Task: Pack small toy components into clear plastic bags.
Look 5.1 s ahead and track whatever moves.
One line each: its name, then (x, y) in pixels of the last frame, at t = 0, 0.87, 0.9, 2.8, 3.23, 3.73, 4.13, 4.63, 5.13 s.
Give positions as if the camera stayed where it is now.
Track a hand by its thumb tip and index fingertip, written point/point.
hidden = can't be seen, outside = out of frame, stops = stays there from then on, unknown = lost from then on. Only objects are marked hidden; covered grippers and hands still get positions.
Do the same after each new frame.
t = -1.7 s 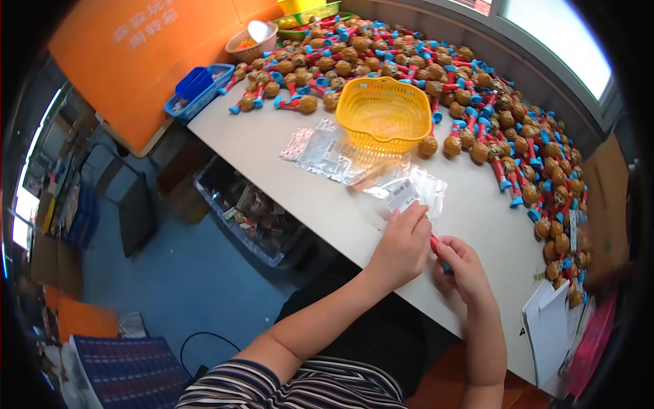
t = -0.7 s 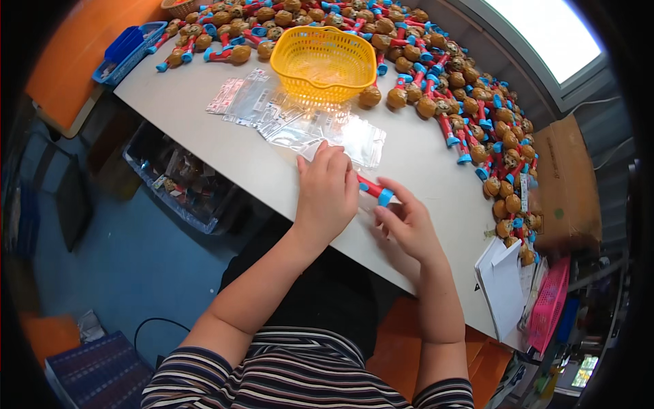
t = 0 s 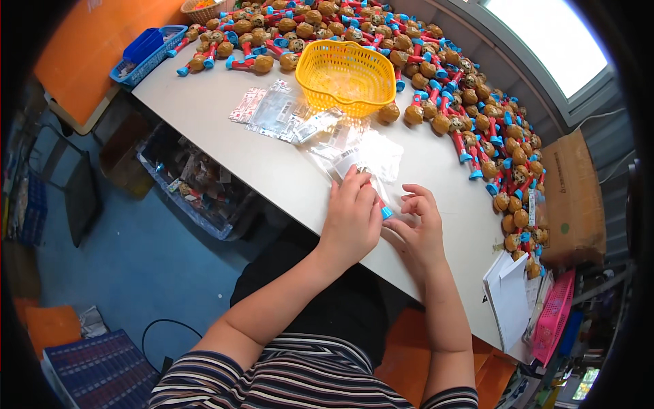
brown-headed toy with red handle and blue base: (376, 197) (365, 170) (368, 172) (362, 175) (358, 184) (361, 178) (366, 182) (364, 171) (369, 180)
clear plastic bag with barcode label: (342, 158) (361, 163) (364, 165) (358, 178) (353, 181) (357, 175) (364, 180) (362, 171) (368, 176)
left hand: (377, 208)/(374, 195) (389, 223)/(388, 213) (390, 225)/(390, 214) (357, 178)/(344, 170) (356, 204)/(347, 197) (322, 151)/(325, 163) (322, 149)/(312, 148) (384, 230)/(385, 193) (389, 242)/(390, 232)
right hand: (387, 223)/(402, 210) (385, 209)/(388, 188) (384, 209)/(387, 188) (385, 215)/(385, 206) (380, 214)/(391, 205) (366, 212)/(388, 185) (366, 218)/(385, 196) (368, 216)/(386, 191) (394, 222)/(391, 209)

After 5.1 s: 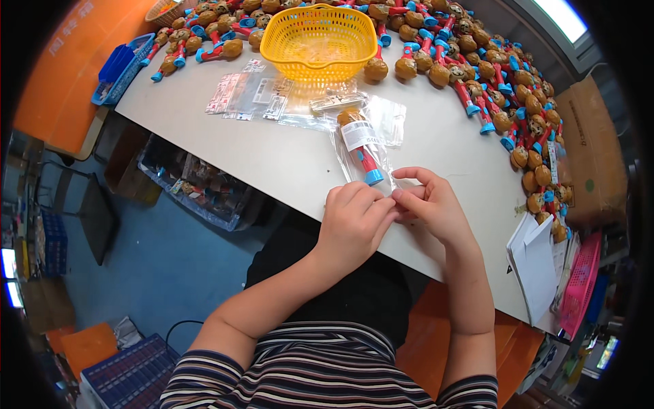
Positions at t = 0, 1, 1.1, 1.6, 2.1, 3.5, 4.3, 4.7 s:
brown-headed toy with red handle and blue base: (362, 149) (373, 136) (377, 138) (376, 140) (378, 135) (371, 137) (373, 135) (381, 128)
clear plastic bag with barcode label: (360, 145) (372, 134) (377, 137) (376, 137) (376, 135) (367, 132) (370, 136) (379, 128)
left hand: (393, 217)/(391, 206) (270, 140)/(277, 149) (259, 85)/(269, 92) (309, 33)/(309, 31) (348, 100)/(357, 89) (311, 37)/(300, 33) (359, 107)/(319, 89) (360, 119)/(332, 99)
right hand: (396, 193)/(393, 178) (399, 184)/(402, 178) (399, 184)/(402, 178) (396, 186)/(398, 180) (404, 178)/(405, 174) (396, 187)/(397, 179) (399, 184)/(408, 174) (395, 179)/(410, 164)

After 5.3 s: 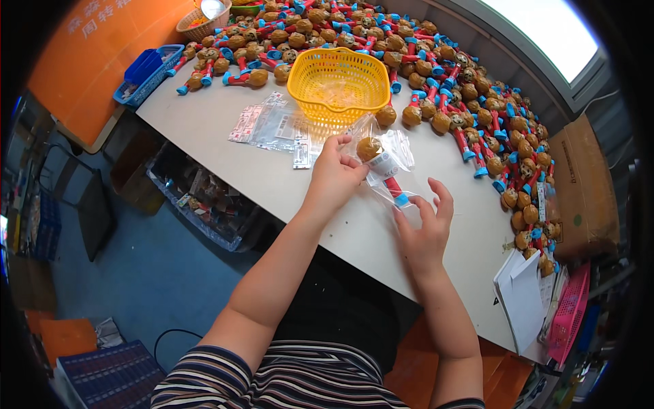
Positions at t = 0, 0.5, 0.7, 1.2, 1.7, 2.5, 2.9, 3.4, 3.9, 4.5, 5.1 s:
brown-headed toy with red handle and blue base: (384, 172) (370, 192) (374, 193) (351, 181) (353, 188) (360, 197) (363, 200) (363, 194) (360, 203) (364, 204) (366, 202)
clear plastic bag with barcode label: (382, 170) (366, 189) (368, 189) (353, 179) (354, 188) (360, 194) (364, 194) (363, 189) (359, 198) (364, 200) (366, 200)
left hand: (368, 168)/(351, 142) (353, 151)/(329, 132) (373, 178)/(362, 156) (393, 238)/(383, 191) (371, 266)/(376, 236) (348, 250)/(343, 243) (350, 236)/(346, 241) (353, 231)/(346, 236) (348, 229)/(338, 222) (343, 205)/(333, 190) (347, 212)/(336, 197)
right hand: (402, 209)/(416, 197) (394, 219)/(402, 205) (390, 220)/(399, 204) (387, 226)/(384, 209) (415, 224)/(409, 203) (388, 241)/(385, 233) (395, 235)/(396, 241) (398, 220)/(403, 219) (389, 232)/(394, 212) stops

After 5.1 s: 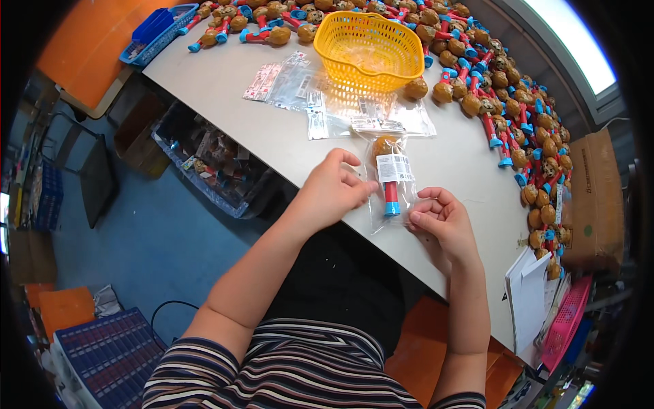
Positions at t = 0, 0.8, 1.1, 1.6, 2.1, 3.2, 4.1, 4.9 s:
brown-headed toy with red handle and blue base: (389, 177) (393, 194) (252, 205) hidden hidden hidden hidden hidden
clear plastic bag with barcode label: (389, 174) (393, 188) (257, 196) hidden hidden hidden hidden hidden
brown-headed toy with red handle and blue base: (443, 87) (443, 87) (443, 87) (443, 87) (443, 87) (443, 87) (443, 87) (426, 186)
clear plastic bag with barcode label: hidden hidden (360, 120) (360, 120) (378, 139) (361, 134) (366, 137) (364, 131)
left hand: (369, 185)/(357, 168) (389, 239)/(369, 173) (248, 262)/(230, 185) (257, 115)/(248, 94) (356, 150)/(356, 143) (402, 184)/(395, 153) (376, 178)/(377, 174) (390, 169)/(389, 162)
right hand: (414, 213)/(419, 195) (406, 239)/(403, 217) (395, 249)/(389, 239) (400, 226)/(388, 221) (443, 182)/(422, 192) (399, 152)/(402, 165) (455, 104)/(451, 84) (442, 209)/(431, 217)

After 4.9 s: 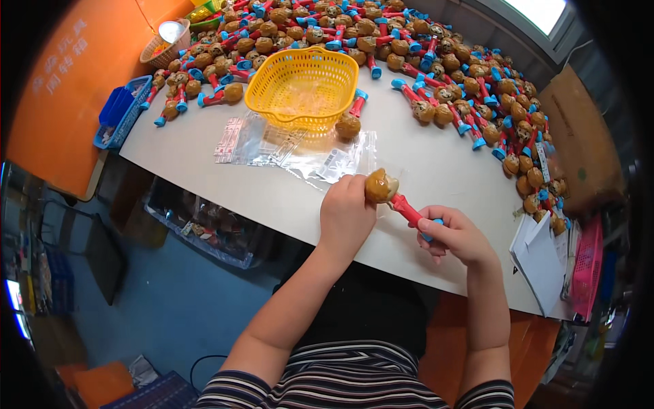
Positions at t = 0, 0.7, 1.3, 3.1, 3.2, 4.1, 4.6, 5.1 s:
brown-headed toy with red handle and blue base: (401, 204) (406, 211) (404, 211) (364, 186) (365, 187) (368, 193) (365, 198) (359, 197)
clear plastic bag with barcode label: (332, 169) (334, 164) (371, 167) (357, 175) (358, 176) (364, 185) (362, 189) (359, 187)
left hand: (368, 193)/(365, 188) (377, 195)/(377, 190) (394, 214)/(396, 206) (381, 234)/(385, 225) (379, 234)/(383, 226) (390, 246)/(390, 241) (393, 251)/(391, 241) (384, 247)/(380, 245)
right hand: (424, 217)/(416, 226) (419, 220)/(408, 231) (416, 216)/(400, 225) (385, 223)/(391, 216) (385, 224)/(391, 217) (396, 228)/(388, 238) stops

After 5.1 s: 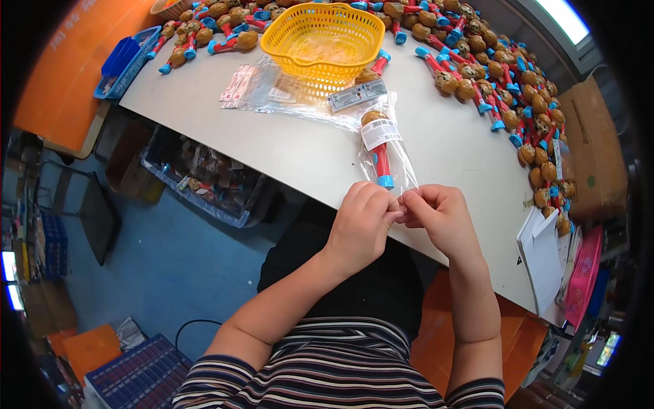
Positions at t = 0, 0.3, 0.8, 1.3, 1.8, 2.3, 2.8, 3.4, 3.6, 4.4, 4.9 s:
brown-headed toy with red handle and blue base: (379, 149) (384, 143) (397, 142) (407, 141) (392, 143) (377, 157) (385, 171) (380, 176) (371, 180) (389, 212) (379, 204)
clear plastic bag with barcode label: (379, 139) (386, 139) (395, 136) (406, 136) (388, 137) (373, 153) (377, 158) (371, 163) (360, 170) (382, 201) (362, 190)
left hand: (396, 212)/(392, 208) (357, 194)/(357, 197) (328, 21)/(326, 21) (366, 166)/(385, 136) (370, 182)/(375, 172) (361, 197)/(359, 193) (360, 225)/(364, 221) (362, 222)/(359, 219) (362, 225)/(360, 231) (368, 172)/(332, 163) (339, 163)/(355, 159)
right hand: (408, 192)/(399, 203) (419, 182)/(412, 193) (427, 193)/(427, 200) (437, 192)/(438, 168) (424, 201)/(419, 180) (398, 215)/(388, 204) (412, 223)/(412, 220) (411, 213)/(418, 218) (409, 213)/(422, 218) (408, 264)/(427, 258) (432, 232)/(421, 217)

